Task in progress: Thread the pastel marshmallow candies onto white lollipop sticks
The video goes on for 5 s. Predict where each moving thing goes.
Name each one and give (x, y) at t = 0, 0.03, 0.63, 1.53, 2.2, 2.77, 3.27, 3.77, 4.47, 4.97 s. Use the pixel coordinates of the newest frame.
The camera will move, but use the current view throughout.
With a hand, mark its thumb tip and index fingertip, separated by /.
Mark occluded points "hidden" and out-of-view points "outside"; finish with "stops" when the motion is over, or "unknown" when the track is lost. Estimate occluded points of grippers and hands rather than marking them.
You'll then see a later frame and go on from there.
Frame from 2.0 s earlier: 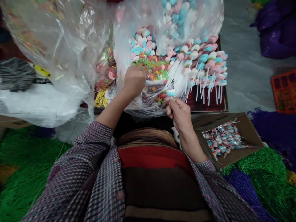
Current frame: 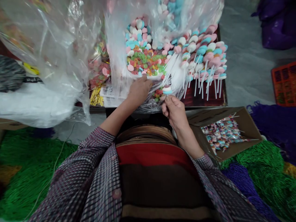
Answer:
white lollipop stick: (168, 100) (168, 100) (161, 101) (160, 102) (183, 97) (166, 102) (160, 100) (151, 72) (156, 65) (159, 71)
blue and white marshmallow: (167, 91) (167, 91) (158, 95) (158, 97) (183, 91) (165, 97) (158, 95) (147, 67) (155, 56) (159, 63)
orange gummy ring: hidden hidden (151, 82) (157, 91) (183, 84) (164, 90) (153, 76) (143, 63) (154, 50) (159, 56)
left hand: (149, 85)/(151, 87) (149, 85)/(151, 87) (152, 78)/(151, 82) (155, 91)/(157, 91) (152, 83)/(153, 84) (166, 84)/(165, 91) (160, 82)/(158, 93) (131, 69)/(132, 68) unknown
right hand: (166, 94)/(160, 100) (166, 94)/(160, 100) (158, 98)/(153, 105) (156, 100)/(155, 89) (180, 94)/(178, 85) (165, 99)/(160, 92) (156, 100)/(154, 108) (145, 70)/(147, 79) (142, 60)/(144, 69) (146, 67)/(144, 70)

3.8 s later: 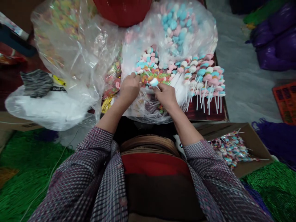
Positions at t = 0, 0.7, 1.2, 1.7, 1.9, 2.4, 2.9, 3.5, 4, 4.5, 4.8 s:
white lollipop stick: (157, 87) (162, 81) (165, 87) (162, 103) (161, 109) (166, 110) (164, 111) (162, 111) (160, 108) (158, 110) (163, 107)
blue and white marshmallow: (154, 83) (161, 74) (166, 81) (159, 98) (158, 105) (163, 105) (161, 106) (159, 106) (157, 103) (155, 105) (162, 102)
orange gummy ring: (151, 79) (161, 70) (166, 75) (156, 93) (155, 100) (159, 100) (158, 101) (156, 101) (154, 99) (158, 98) (160, 98)
blue and pink marshmallow: hidden hidden (152, 89) (147, 88) (148, 88) (148, 88) (152, 92) (152, 95) (153, 95) (154, 100) (159, 94)
right hand: (152, 85)/(153, 93) (151, 77)/(151, 84) (154, 84)/(151, 85) (160, 103)/(155, 106) (159, 110)/(156, 116) (164, 111)/(159, 115) (162, 111)/(159, 117) (159, 110)/(156, 116) (157, 108)/(158, 110) (156, 108)/(157, 115) (163, 104)/(160, 110)

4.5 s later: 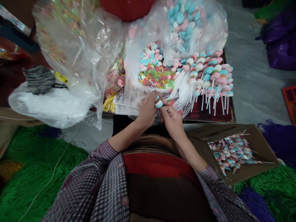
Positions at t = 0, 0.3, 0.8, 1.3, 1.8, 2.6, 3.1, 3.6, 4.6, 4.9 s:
white lollipop stick: (161, 109) (167, 107) (179, 104) (170, 104) (168, 105) (172, 106) (168, 106) (168, 106) (168, 107) (176, 104)
blue and white marshmallow: (159, 104) (165, 101) (178, 100) (168, 100) (166, 101) (171, 101) (167, 102) (166, 102) (166, 102) (175, 100)
orange gummy ring: (161, 97) (164, 97) (177, 95) (167, 95) (163, 97) (170, 97) (165, 98) (164, 98) (165, 98) (174, 96)
blue and pink marshmallow: (157, 99) (163, 93) (176, 90) (166, 91) (162, 93) (169, 92) (164, 94) (163, 94) (165, 94) (174, 91)
left hand: (154, 91)/(160, 97) (152, 79)/(165, 89) (148, 73)/(150, 74) (153, 72)/(154, 76) (162, 81)/(158, 87) (147, 77)/(147, 76) (160, 82)/(156, 81) (161, 83)/(161, 83) (162, 83)/(171, 89) (151, 76)/(151, 78)
right hand: (159, 108)/(160, 115) (167, 104)/(163, 110) (178, 103)/(174, 108) (169, 103)/(167, 108) (166, 104)/(166, 111) (172, 104)/(169, 109) (167, 104)/(166, 112) (167, 105)/(163, 113) (164, 107)/(164, 111) (172, 106)/(170, 108)

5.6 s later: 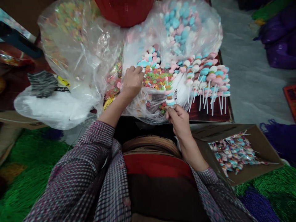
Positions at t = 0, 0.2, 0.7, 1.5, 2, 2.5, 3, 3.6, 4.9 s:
white lollipop stick: (172, 106) (173, 104) (172, 93) (169, 94) (168, 95) (166, 115) (167, 114) (161, 112) (207, 64)
blue and white marshmallow: (171, 102) (172, 100) (172, 88) (169, 91) (168, 91) (164, 110) (165, 110) (159, 108) hidden
orange gummy ring: (170, 98) (171, 96) (172, 83) (168, 86) (167, 86) (162, 106) (162, 106) (158, 104) hidden
blue and pink marshmallow: (169, 94) (171, 91) (173, 78) (168, 81) (167, 81) (159, 103) (160, 102) (157, 100) hidden
white marshmallow: hidden (144, 73) (163, 93) (161, 98) (157, 97) (155, 92) (155, 94) (156, 93) hidden
left hand: (142, 77)/(144, 80) (147, 74)/(146, 75) (161, 89)/(158, 92) (160, 94)/(162, 95) (161, 97)/(160, 95) (156, 89)/(158, 92) (157, 95)/(156, 90) (152, 95)/(157, 89) (150, 91)/(149, 89)
right hand: (168, 107)/(168, 112) (168, 104)/(168, 108) (165, 91)/(167, 96) (162, 95)/(163, 99) (165, 94)/(164, 100) (164, 114)/(162, 121) (165, 112)/(163, 119) (160, 109)/(156, 117) (206, 63)/(198, 62)

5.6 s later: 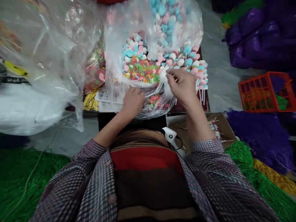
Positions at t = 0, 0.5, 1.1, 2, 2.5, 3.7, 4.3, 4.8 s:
white lollipop stick: hidden hidden hidden (157, 122) (157, 124) (155, 87) (154, 90) (152, 105)
pink marshmallow: hidden hidden hidden hidden hidden (136, 79) (143, 87) (139, 87)
left hand: (143, 98)/(144, 102) (148, 101)/(144, 105) (135, 96)/(136, 97) (142, 76)/(142, 71) (125, 69)/(129, 68) (139, 78)/(137, 76) (146, 85)/(144, 85) (141, 84)/(138, 84)
right hand: (168, 72)/(166, 72) (161, 88)/(155, 88) (172, 80)/(164, 79) (153, 111)/(149, 106) (153, 110)/(149, 108) (150, 85)/(146, 84) (143, 85)/(143, 91) (147, 97)/(142, 95)

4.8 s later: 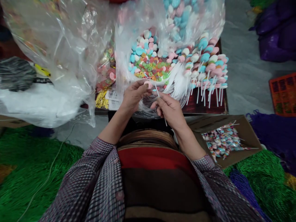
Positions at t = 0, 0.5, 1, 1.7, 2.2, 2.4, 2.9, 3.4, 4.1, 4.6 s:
white lollipop stick: (161, 105) (162, 109) (170, 111) (163, 113) (166, 114) (166, 116) (160, 103) (169, 100) (160, 100) (159, 102)
pink marshmallow: (148, 85) (152, 87) (155, 91) (154, 89) (156, 92) (158, 94) (160, 95) (168, 92) (158, 94) (156, 97)
left hand: (150, 82)/(147, 83) (154, 85)/(152, 83) (157, 90)/(156, 88) (156, 89)/(154, 85) (156, 94)/(158, 90) (156, 94)/(158, 90) (158, 98)/(164, 94) (144, 76)/(140, 77) (147, 69)/(144, 69) (151, 77)/(148, 76)
right hand: (156, 96)/(150, 94) (157, 99)/(151, 102) (168, 98)/(167, 102) (158, 101)/(154, 106) (157, 100)/(153, 107) (158, 99)/(153, 105) (158, 96)/(160, 108) (168, 96)/(162, 101) (159, 98)/(153, 106) (157, 100)/(152, 107)

